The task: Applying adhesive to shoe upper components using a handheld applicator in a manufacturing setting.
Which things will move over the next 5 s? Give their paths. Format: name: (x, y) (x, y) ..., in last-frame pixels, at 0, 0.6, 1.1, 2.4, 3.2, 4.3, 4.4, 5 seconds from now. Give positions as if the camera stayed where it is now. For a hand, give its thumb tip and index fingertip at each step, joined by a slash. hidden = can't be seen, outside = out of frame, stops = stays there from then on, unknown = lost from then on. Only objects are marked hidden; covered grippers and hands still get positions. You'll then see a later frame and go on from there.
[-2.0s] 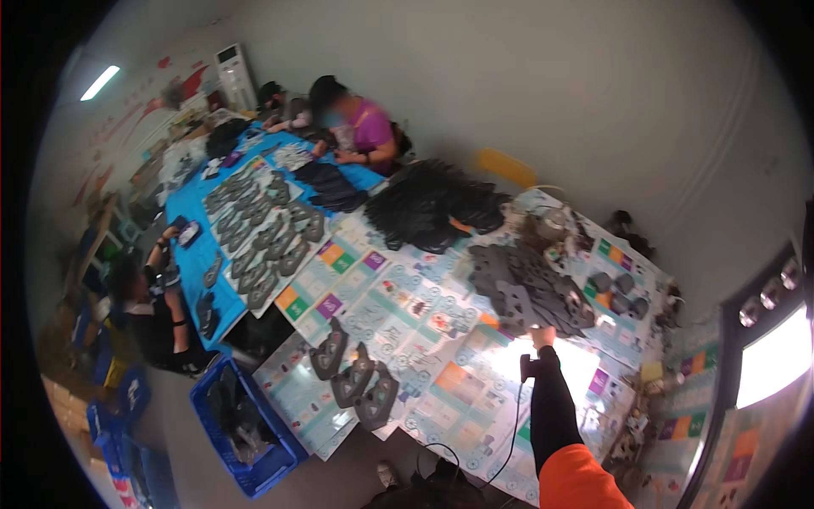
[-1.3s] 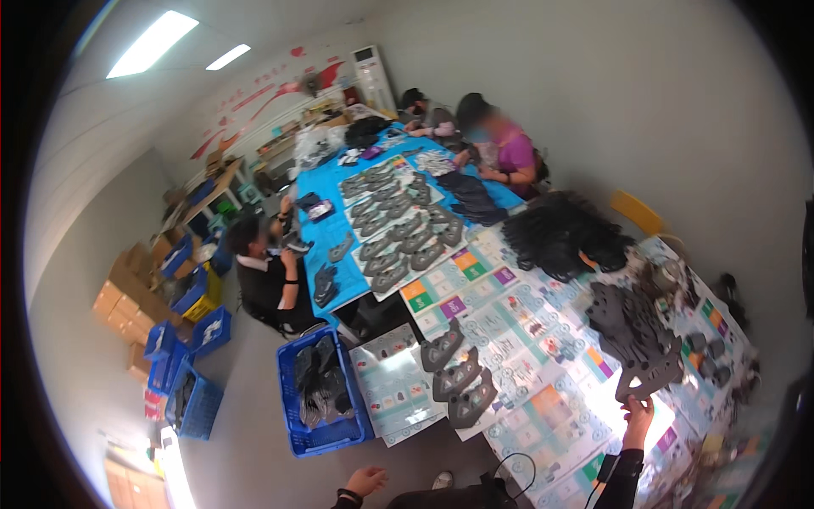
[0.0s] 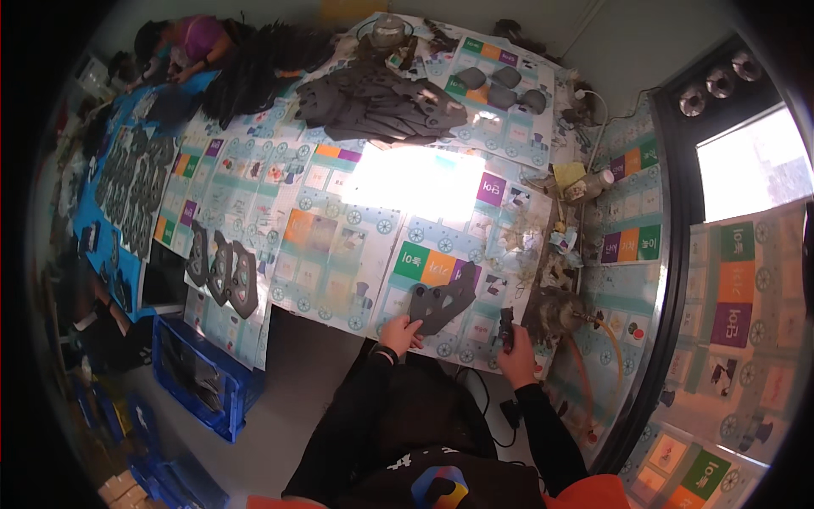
handheld glue spray gun: (506, 328) (459, 332) (448, 332) (456, 328) (475, 319) (485, 306) (484, 306) (478, 311)
right hand: (503, 349)/(513, 326) (459, 346)/(459, 340) (450, 347)/(450, 341) (456, 342)/(457, 338) (474, 332)/(473, 327) (481, 320)/(481, 316) (481, 319)/(480, 316) (478, 327)/(477, 324)

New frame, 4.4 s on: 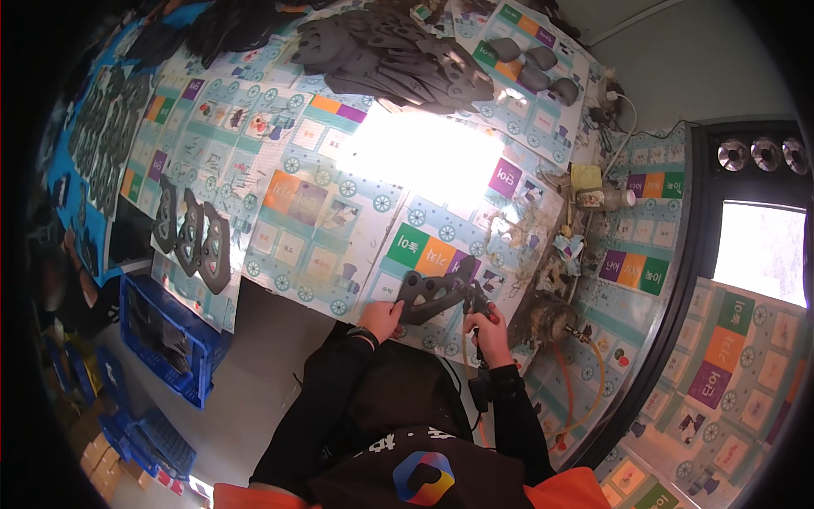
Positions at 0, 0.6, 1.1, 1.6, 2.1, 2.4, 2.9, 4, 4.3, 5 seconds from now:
grey shoe upper piece with cutouts: (435, 293) (432, 294) (429, 296) (432, 293) (431, 294) (431, 290) (435, 294) (193, 151) (179, 159) (179, 159)
handheld glue spray gun: (478, 303) (470, 307) (462, 303) (452, 314) (444, 310) (435, 320) (495, 310) hidden hidden hidden
left hand: (403, 303)/(399, 320) (402, 302)/(399, 319) (404, 301)/(396, 319) (405, 301)/(396, 318) (404, 301)/(396, 315) (401, 298)/(395, 312) (406, 308)/(401, 314) (195, 178)/(200, 185) (87, 442)/(88, 389) (98, 397)/(88, 406)
right hand: (473, 317)/(472, 312) (469, 324)/(467, 320) (462, 323)/(460, 317) (451, 331)/(450, 326) (444, 325)/(442, 321) (438, 333)/(436, 328) (490, 326)/(499, 308) (423, 283)/(435, 259) (373, 259)/(362, 249) (335, 300)/(329, 287)

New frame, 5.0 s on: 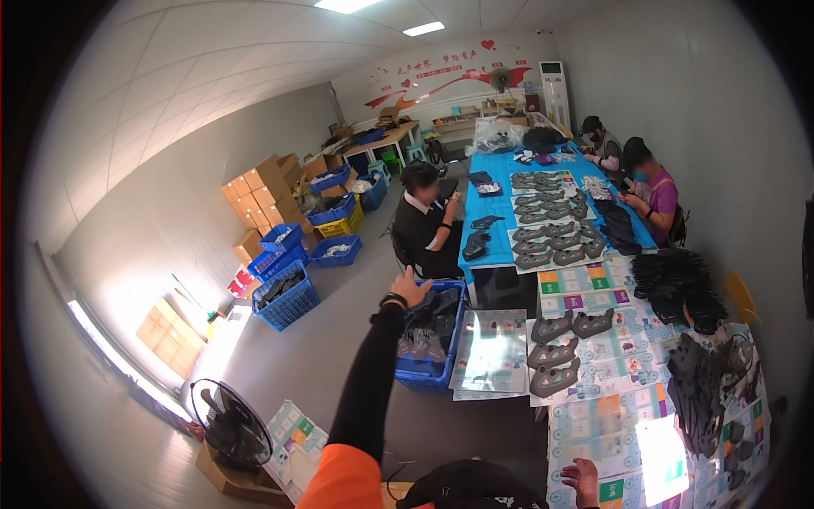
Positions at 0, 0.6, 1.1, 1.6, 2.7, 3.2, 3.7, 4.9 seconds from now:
left hand: (431, 286)/(408, 265) (426, 285)/(411, 260) (457, 321)/(462, 318) (441, 392)/(445, 395) (397, 350)/(400, 337) (366, 309)/(341, 270) (347, 302)/(401, 256) (491, 343)/(502, 286)
right hand: (577, 466)/(576, 460) (555, 468)/(562, 457) outside (582, 402)/(573, 310) (532, 423)/(517, 421) (552, 429)/(536, 425) (550, 428)/(534, 424) (564, 440)/(549, 436)

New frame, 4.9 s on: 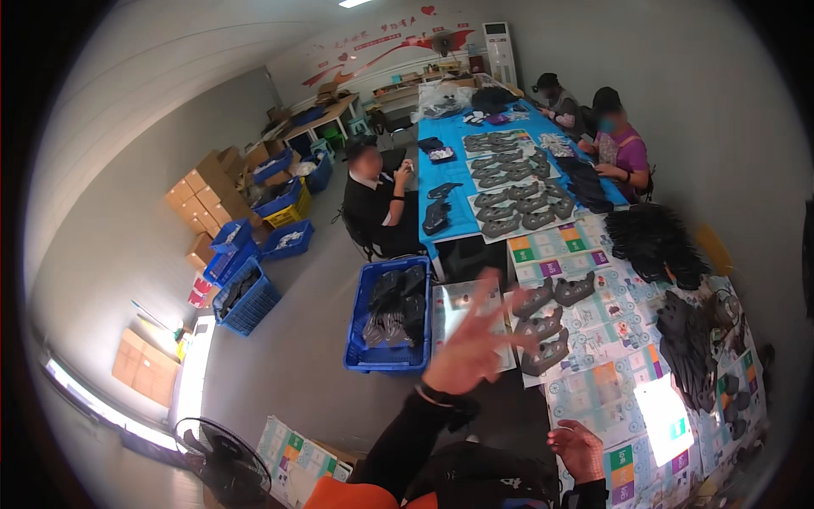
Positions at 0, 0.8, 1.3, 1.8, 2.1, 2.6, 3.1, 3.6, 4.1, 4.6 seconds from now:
left hand: (498, 358)/(500, 283) (446, 379)/(487, 378) (474, 395)/(487, 389) (420, 371)/(446, 392) (457, 411)/(452, 415) (462, 407)/(459, 410) (439, 340)/(424, 312) (449, 331)/(438, 300) (631, 362)/(612, 313) (537, 343)/(538, 345)
right hand: (577, 429)/(559, 425) (580, 427)/(564, 420) (580, 422)/(566, 417) (579, 422)/(546, 444) (524, 417)/(509, 443) (553, 428)/(550, 435) (626, 391)/(619, 398) (658, 384)/(653, 384) (686, 380)/(685, 381) (671, 388)/(667, 385)

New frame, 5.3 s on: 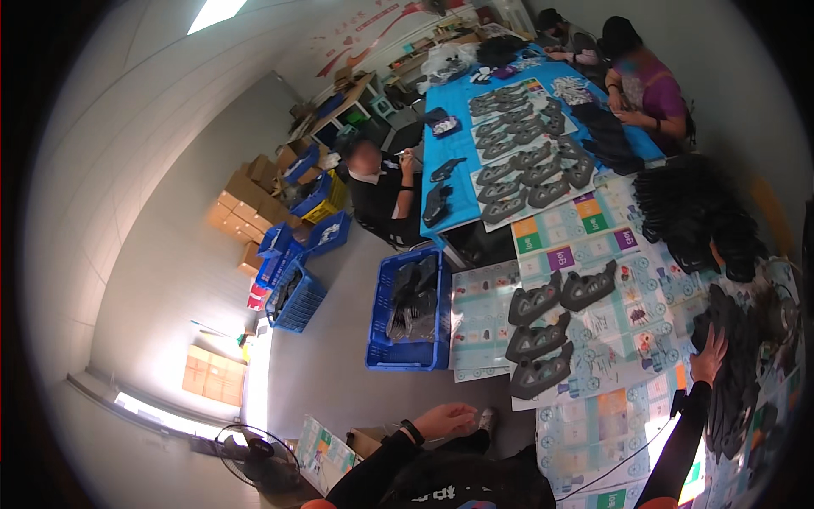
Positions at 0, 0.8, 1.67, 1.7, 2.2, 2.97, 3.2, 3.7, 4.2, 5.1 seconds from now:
grey shoe upper piece with cutouts: (706, 326) (707, 339) (687, 389) (683, 386) (694, 405) (497, 485) (519, 472) (521, 485) (516, 470) (480, 448)
left hand: (469, 416)/(475, 414) (457, 416)/(464, 414) (455, 422)/(463, 420) (453, 422)/(461, 420) (433, 407)/(442, 405) (471, 480)/(479, 480) (494, 463)/(489, 460) (504, 473)/(513, 464) (483, 455)/(492, 447) (457, 437)/(466, 431)
right hand: (699, 358)/(714, 322) (713, 364)/(718, 346) (691, 413)/(706, 404) (690, 415)/(706, 407) (693, 433)/(703, 429) (474, 502)/(485, 494) outside outside unknown

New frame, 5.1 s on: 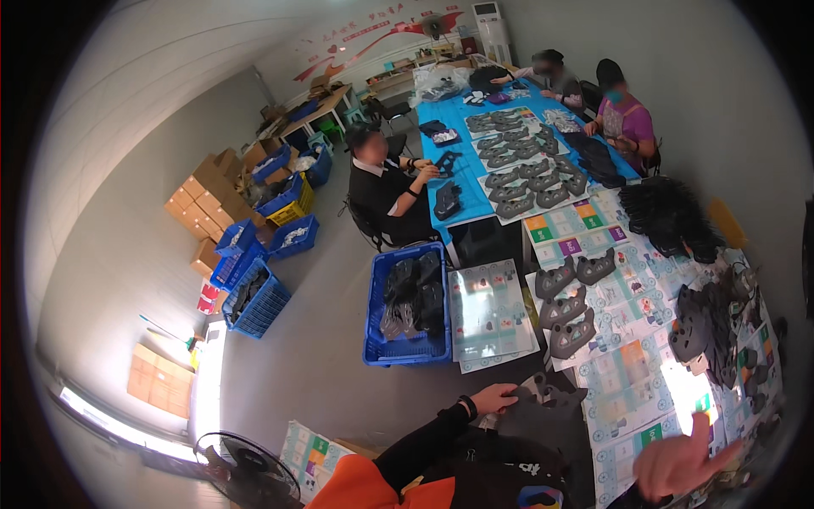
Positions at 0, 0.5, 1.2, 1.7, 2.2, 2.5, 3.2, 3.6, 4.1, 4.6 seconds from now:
handheld glue spray gun: hidden hidden outside hidden hidden hidden (640, 493) (626, 483) (619, 485) (620, 482)
grey shoe upper piece with cutouts: (544, 405) (545, 410) (595, 446) (607, 453) (614, 448) (616, 465) (632, 465) stops
left hand: (518, 400)/(522, 395) (522, 405)/(525, 402) (575, 438)/(573, 436) (588, 446)/(586, 446) (597, 440)/(597, 440) (604, 452)/(599, 454) (616, 459)/(603, 465) (612, 463)/(594, 473) stops
right hand: (741, 443)/(706, 390) (732, 436)/(708, 397) outside outside outside (651, 504)/(649, 506) (630, 502)/(632, 499) (619, 493)/(621, 490) stops

